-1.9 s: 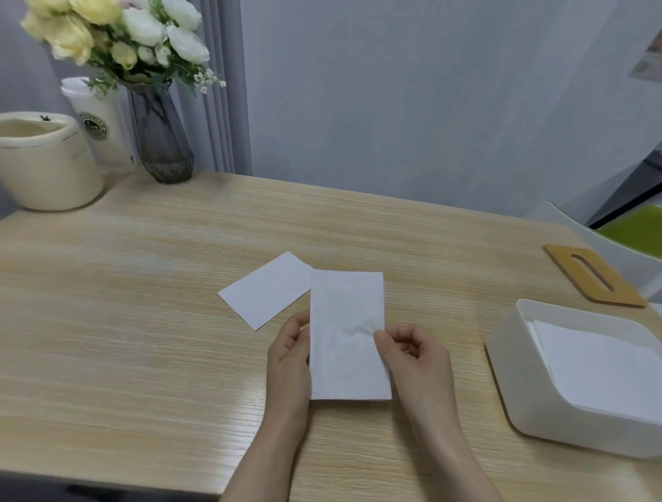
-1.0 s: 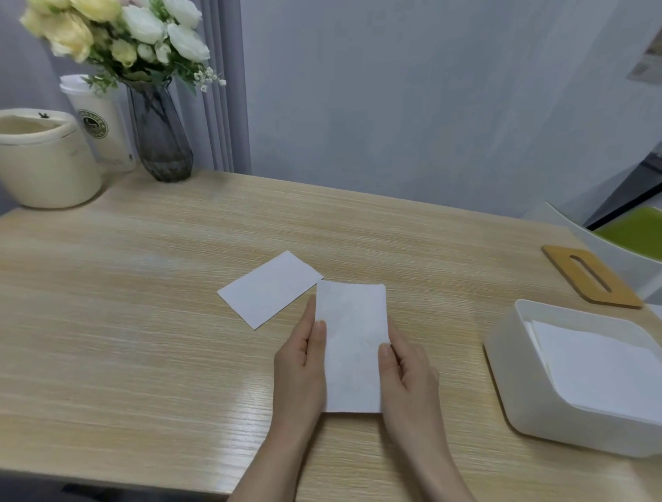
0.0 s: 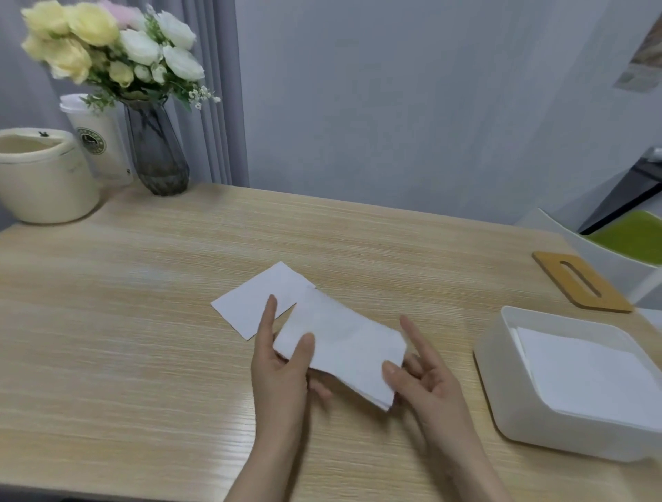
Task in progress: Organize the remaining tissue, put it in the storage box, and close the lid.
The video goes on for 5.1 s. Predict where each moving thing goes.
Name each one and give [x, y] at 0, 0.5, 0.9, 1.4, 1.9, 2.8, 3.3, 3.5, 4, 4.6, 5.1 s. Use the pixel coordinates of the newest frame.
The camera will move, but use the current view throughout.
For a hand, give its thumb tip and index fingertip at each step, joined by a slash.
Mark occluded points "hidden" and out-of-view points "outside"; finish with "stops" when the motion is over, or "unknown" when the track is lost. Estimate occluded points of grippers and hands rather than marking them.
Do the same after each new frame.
white tissue stack: [343, 345] [436, 341] [566, 338] [617, 381] [599, 380] [516, 342] [505, 336] [499, 338] [501, 336] [511, 333] [511, 333]
left hand: [311, 334]/[274, 291] [401, 351]/[398, 301] [541, 343]/[533, 301] [600, 375]/[573, 336] [587, 381]/[567, 338] [500, 340]/[487, 302] [495, 350]/[487, 302] [486, 354]/[472, 322] [490, 350]/[475, 322] [344, 331]/[342, 309] [260, 294]/[238, 272]
right hand: [372, 375]/[394, 321] [473, 360]/[465, 338] [619, 357]/[620, 349] outside/[661, 400] [648, 403]/[636, 380] [560, 359]/[544, 331] [534, 350]/[515, 315] [527, 355]/[506, 319] [532, 347]/[517, 315] [376, 362]/[362, 326] [304, 374]/[299, 326]

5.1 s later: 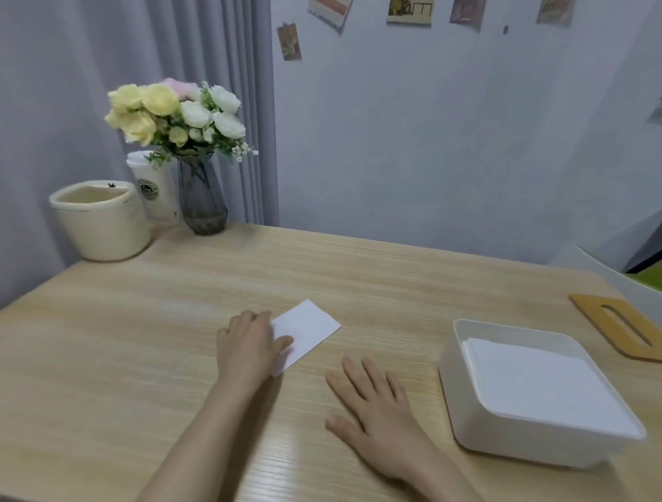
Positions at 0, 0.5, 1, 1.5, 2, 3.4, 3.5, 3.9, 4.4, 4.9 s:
single folded white tissue: [292, 335] [297, 339] [342, 367] [370, 425] [463, 370] [542, 384] [540, 386] [541, 389] [542, 388] [603, 357]
left hand: [289, 332]/[268, 310] [284, 336]/[276, 336] [330, 369]/[324, 363] [365, 385]/[357, 348] [415, 337]/[414, 334] [485, 360]/[520, 351] [494, 361]/[521, 356] [515, 381]/[522, 367] [513, 373]/[528, 366] [571, 358]/[582, 358]
right hand: [329, 417]/[325, 366] [329, 414]/[330, 390] [342, 381]/[337, 380] [394, 405]/[378, 414] [502, 421]/[505, 384] [586, 396]/[566, 382] [575, 397]/[556, 383] [575, 415]/[557, 390] [575, 420]/[557, 389] [632, 383]/[614, 354]

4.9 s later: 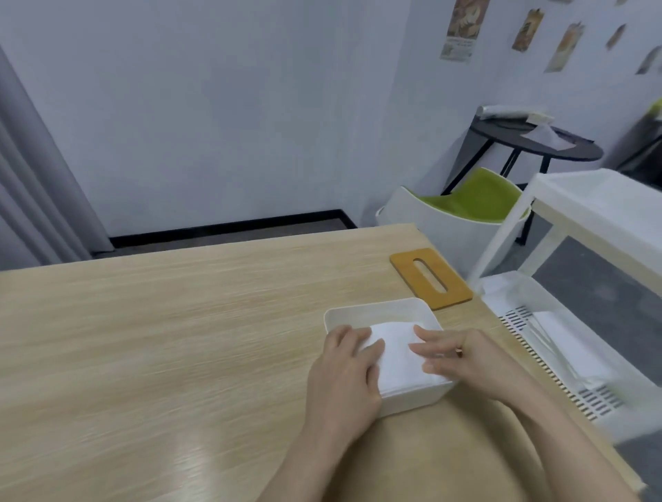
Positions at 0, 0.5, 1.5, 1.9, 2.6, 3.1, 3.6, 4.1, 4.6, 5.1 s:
single folded white tissue: [396, 355] [412, 348] [394, 357] [394, 357] [394, 357] [394, 357] [394, 357] [394, 357] hidden hidden
small white tissue stack: [571, 345] [571, 345] [571, 345] [571, 338] [570, 342] [567, 337] [556, 302] [477, 304] [411, 342] [418, 343]
left hand: [371, 367]/[384, 355] [408, 364]/[400, 347] [526, 349]/[529, 323] [511, 366]/[501, 353] [511, 364]/[503, 349] [512, 364]/[505, 351] [521, 274]/[528, 288] [447, 308]/[425, 284] [370, 343]/[350, 311] [380, 360]/[370, 314]
right hand: [421, 368]/[405, 346] [440, 360]/[416, 330] [545, 332]/[540, 317] [544, 353]/[570, 336] [572, 336]/[572, 340] [590, 340]/[585, 333] [576, 320]/[561, 299] [525, 283]/[506, 272] [447, 328]/[435, 294] [443, 330]/[431, 289]

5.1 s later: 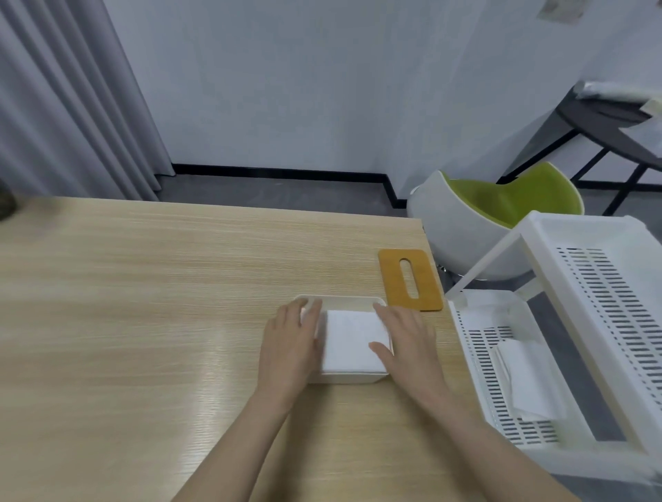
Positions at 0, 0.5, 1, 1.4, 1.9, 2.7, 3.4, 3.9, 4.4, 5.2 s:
left hand: [311, 345]/[315, 307] [325, 361]/[342, 319] [325, 361]/[351, 315] [318, 359]/[347, 308] [310, 361]/[344, 301] [324, 362]/[349, 300] [319, 363]/[333, 301] [325, 362]/[330, 317] [332, 358]/[338, 327] [324, 354]/[330, 339]
right hand: [371, 337]/[375, 300] [363, 361]/[346, 315] [361, 360]/[343, 304] [363, 361]/[345, 303] [362, 365]/[345, 300] [359, 362]/[346, 303] [367, 363]/[350, 302] [368, 360]/[355, 316] [368, 360]/[358, 335] [362, 360]/[350, 344]

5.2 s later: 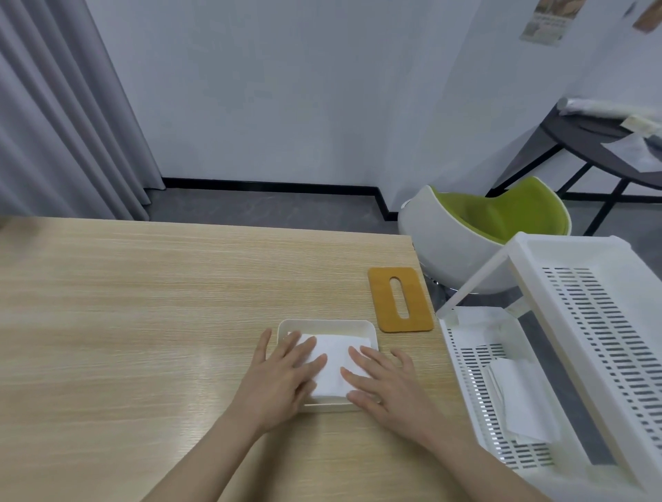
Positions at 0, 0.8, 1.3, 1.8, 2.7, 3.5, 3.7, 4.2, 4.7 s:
slotted wooden lid: [400, 299] [399, 298] [407, 322] [401, 321] [367, 298] [326, 361] stops
left hand: [310, 383]/[318, 366] [353, 367]/[344, 337] [356, 364]/[348, 333] [333, 408]/[334, 321] [328, 371]/[322, 320] [304, 404]/[307, 374] [306, 402]/[310, 374] [309, 394]/[310, 381] [309, 390]/[324, 343]
right hand: [350, 391]/[338, 371] [377, 323]/[387, 308] [391, 356]/[401, 326] [386, 348]/[399, 319] [368, 345]/[367, 311] [341, 405]/[331, 364] [343, 402]/[332, 360] [345, 397]/[334, 361] [358, 389]/[338, 346]

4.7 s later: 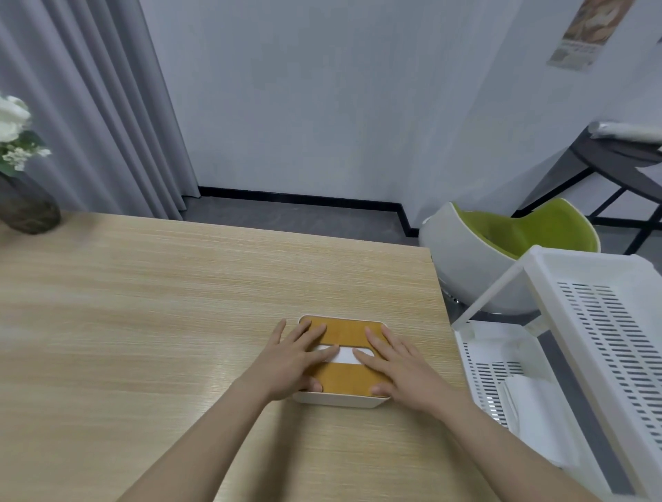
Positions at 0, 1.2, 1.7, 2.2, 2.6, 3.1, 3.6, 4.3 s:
left hand: [323, 381]/[340, 339] [320, 385]/[326, 330] [317, 387]/[318, 325] [323, 385]/[325, 328] [320, 382]/[326, 326] [321, 382]/[329, 326] stops
right hand: [370, 385]/[352, 343] [384, 387]/[386, 338] [384, 391]/[386, 338] [392, 412]/[405, 372] [380, 389]/[361, 333] [375, 383]/[362, 330] [374, 385]/[356, 333] [373, 383]/[353, 333]

